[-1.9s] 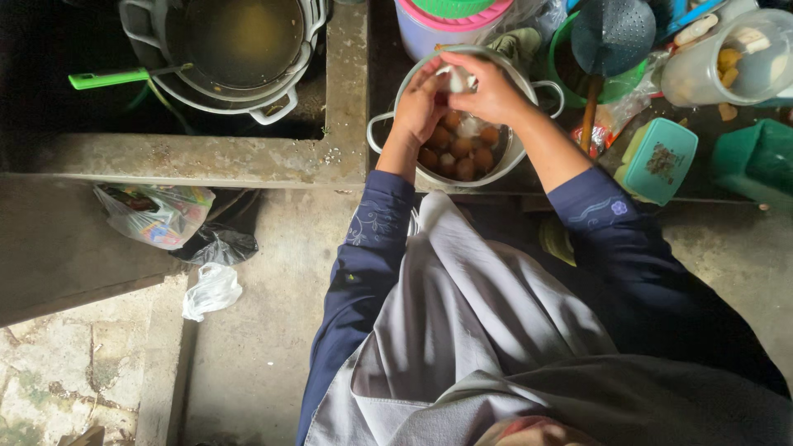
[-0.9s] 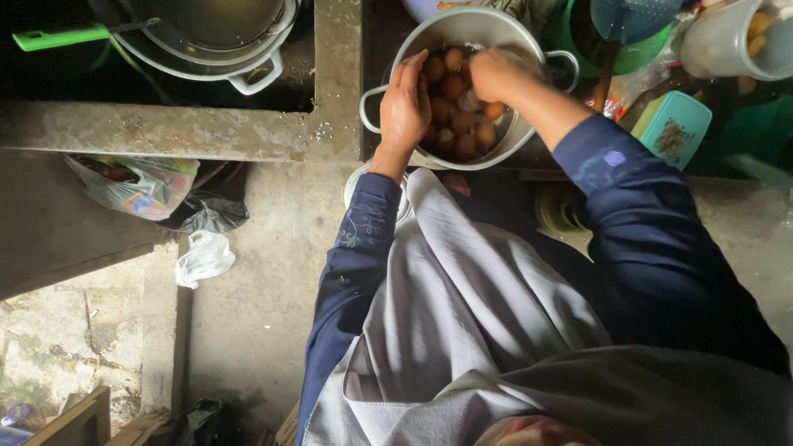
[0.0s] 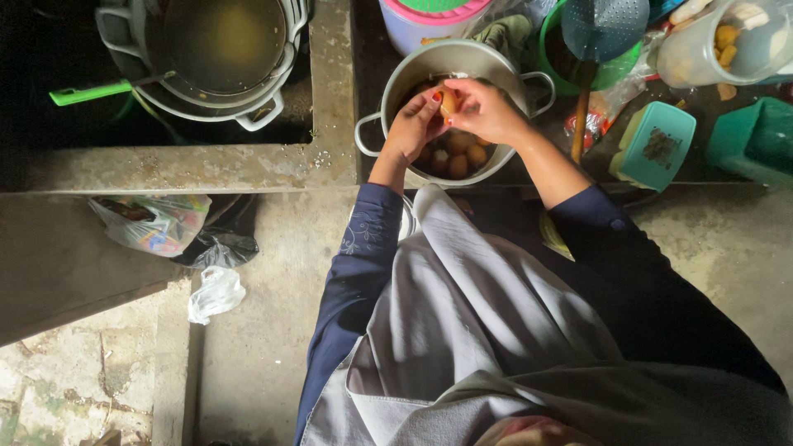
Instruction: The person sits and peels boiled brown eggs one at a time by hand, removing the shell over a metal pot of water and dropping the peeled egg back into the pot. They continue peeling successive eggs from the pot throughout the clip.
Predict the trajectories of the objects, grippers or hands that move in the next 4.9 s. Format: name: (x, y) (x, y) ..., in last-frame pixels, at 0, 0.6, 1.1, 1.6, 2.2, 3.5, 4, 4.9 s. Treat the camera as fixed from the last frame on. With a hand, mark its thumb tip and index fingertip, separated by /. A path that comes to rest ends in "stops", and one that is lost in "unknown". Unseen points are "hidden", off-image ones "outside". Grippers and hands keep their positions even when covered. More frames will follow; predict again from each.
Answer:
right hand: (450, 122)/(446, 84) (460, 106)/(459, 80) (460, 105)/(458, 80) (456, 102)/(451, 76) (462, 101)/(456, 81) (463, 86)/(460, 78) (453, 104)/(453, 87) (453, 94)/(450, 83)

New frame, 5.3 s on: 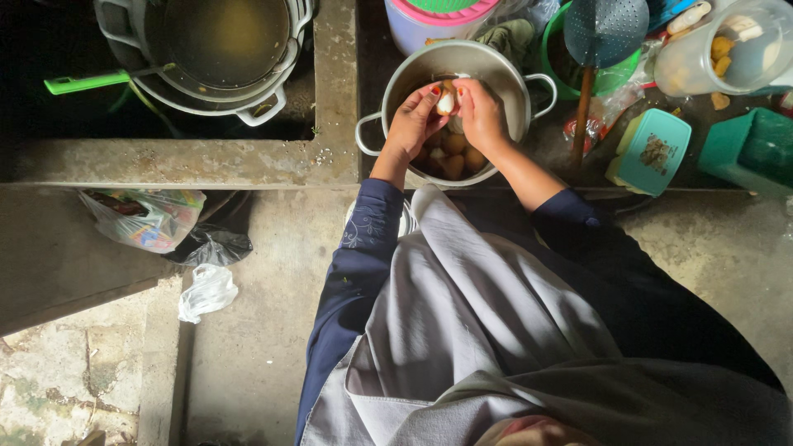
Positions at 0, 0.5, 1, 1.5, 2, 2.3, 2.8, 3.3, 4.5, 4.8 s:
brown boiled egg: (446, 100) (443, 104) (443, 105) (442, 105) (443, 101) (442, 101) (441, 103) (438, 98) (429, 92) (430, 92)
left hand: (434, 87)/(443, 81) (432, 90)/(444, 84) (434, 90)/(445, 84) (435, 91)/(444, 81) (433, 90)/(442, 78) (433, 89)/(440, 74) (434, 91)/(441, 79) (427, 88)/(433, 72) (421, 81)/(421, 68) (420, 83)/(422, 69)
right hand: (464, 93)/(457, 83) (448, 99)/(444, 83) (469, 81)/(466, 75) (447, 97)/(446, 86) (465, 84)/(458, 76) (444, 91)/(443, 82) (446, 90)/(445, 84) (446, 80)/(440, 92) (427, 71)/(427, 79) (440, 77)/(434, 79)

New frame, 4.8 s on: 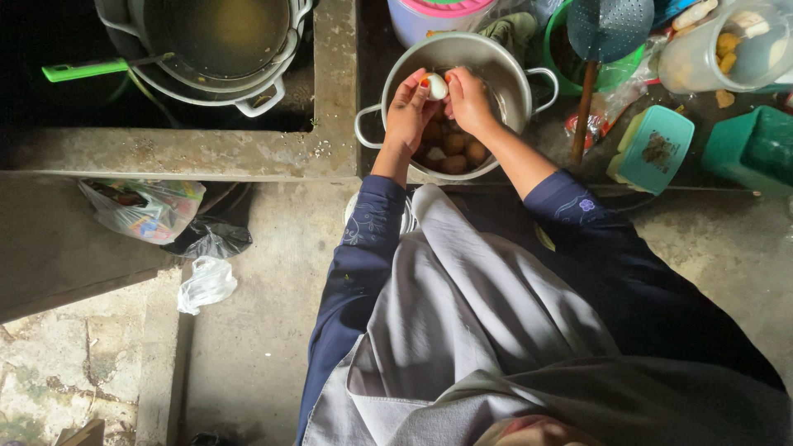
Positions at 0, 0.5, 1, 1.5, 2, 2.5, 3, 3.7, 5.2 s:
brown boiled egg: (435, 87) (441, 92) (441, 92) (435, 94) (433, 93) (439, 91) (446, 94) (449, 96) (431, 84)
left hand: (425, 77)/(427, 63) (428, 74)/(436, 63) (428, 77)/(439, 66) (425, 79)/(434, 65) (426, 80)/(434, 65) (448, 97)/(440, 70) (455, 101)/(449, 76) (455, 102)/(452, 77) (432, 79)/(423, 60)
right hand: (446, 71)/(440, 73) (434, 74)/(433, 71) (452, 69)/(451, 65) (429, 76)/(429, 71) (458, 91)/(445, 79) (446, 76)/(441, 71) (462, 66)/(459, 64) (466, 70)/(458, 65) (450, 89)/(452, 81)

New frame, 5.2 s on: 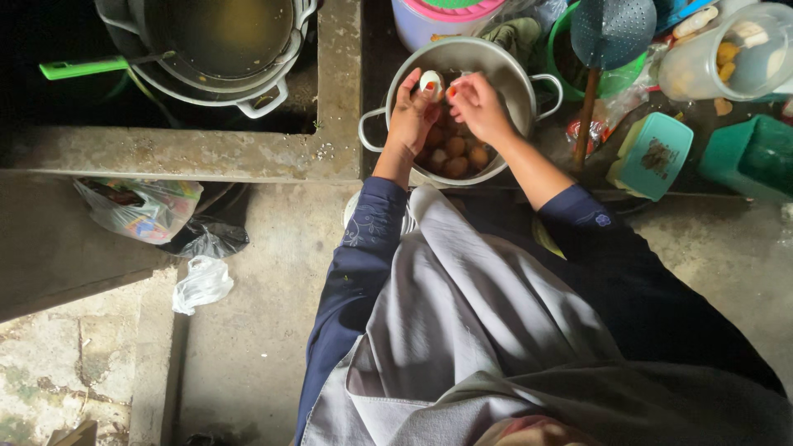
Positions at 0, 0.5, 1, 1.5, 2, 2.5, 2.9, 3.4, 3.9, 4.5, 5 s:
brown boiled egg: (431, 85) (435, 85) (437, 87) (439, 89) (442, 93) (445, 94) (446, 91) stops
left hand: (433, 81)/(424, 62) (435, 82)/(430, 61) (434, 79)/(435, 61) (434, 82)/(436, 62) (444, 87)/(442, 65) (449, 90)/(447, 67) (443, 84)/(446, 64) (442, 88)/(442, 65) (443, 90)/(445, 65) (436, 82)/(443, 63) (436, 81)/(443, 62)
right hand: (450, 91)/(452, 83) (449, 85)/(445, 74) (451, 88)/(447, 73) (462, 74)/(458, 64) (454, 86)/(451, 77) (456, 85)/(454, 76) (469, 66)/(467, 65) (457, 78)/(454, 74) (455, 76)/(453, 72) (461, 86)/(460, 73) (462, 86)/(460, 75)

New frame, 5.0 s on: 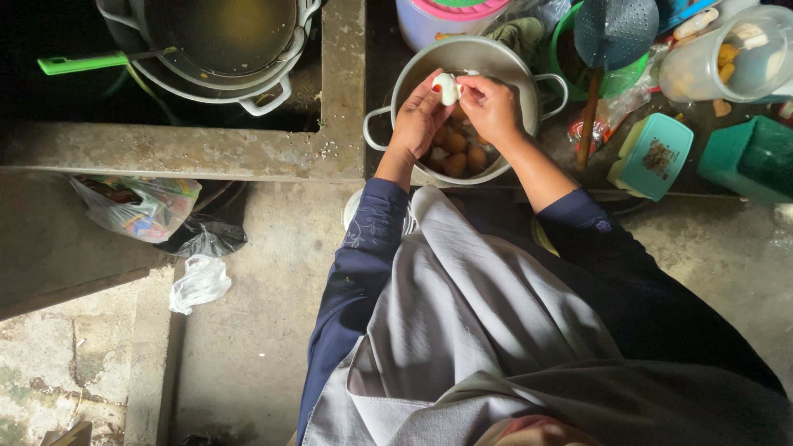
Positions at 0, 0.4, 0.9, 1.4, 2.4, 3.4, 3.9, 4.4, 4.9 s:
right hand: (461, 89)/(460, 78) (464, 82)/(459, 71) (473, 83)/(469, 77) outside (456, 87)/(452, 77) (459, 79)/(455, 72) (481, 49)/(478, 50) (469, 72)/(464, 72) (461, 83)/(453, 83)

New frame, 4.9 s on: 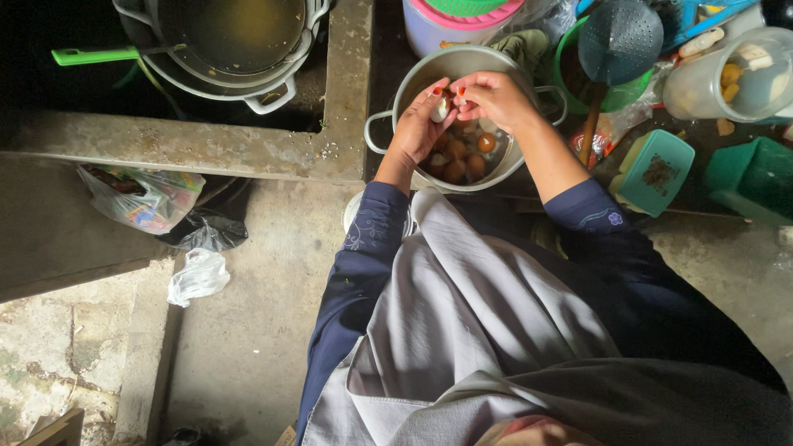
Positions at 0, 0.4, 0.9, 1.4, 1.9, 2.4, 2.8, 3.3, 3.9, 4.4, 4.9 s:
left hand: (436, 89)/(448, 76) (433, 87)/(443, 73) (440, 90)/(447, 77) (447, 95)/(451, 81) (437, 86)/(453, 78) (430, 90)/(444, 79) (432, 96)/(444, 77) (427, 92)/(439, 76) (422, 86)/(442, 77) (447, 103)/(454, 83) (449, 105)/(457, 87)
right hand: (463, 89)/(455, 89) (453, 101)/(453, 89) (461, 93)/(454, 84) (457, 95)/(453, 93) (476, 57)/(474, 56) (502, 14)/(498, 7) (459, 97)/(453, 93) (457, 100)/(455, 96) (454, 101)/(450, 86) (453, 102)/(450, 91) (462, 95)/(459, 85)

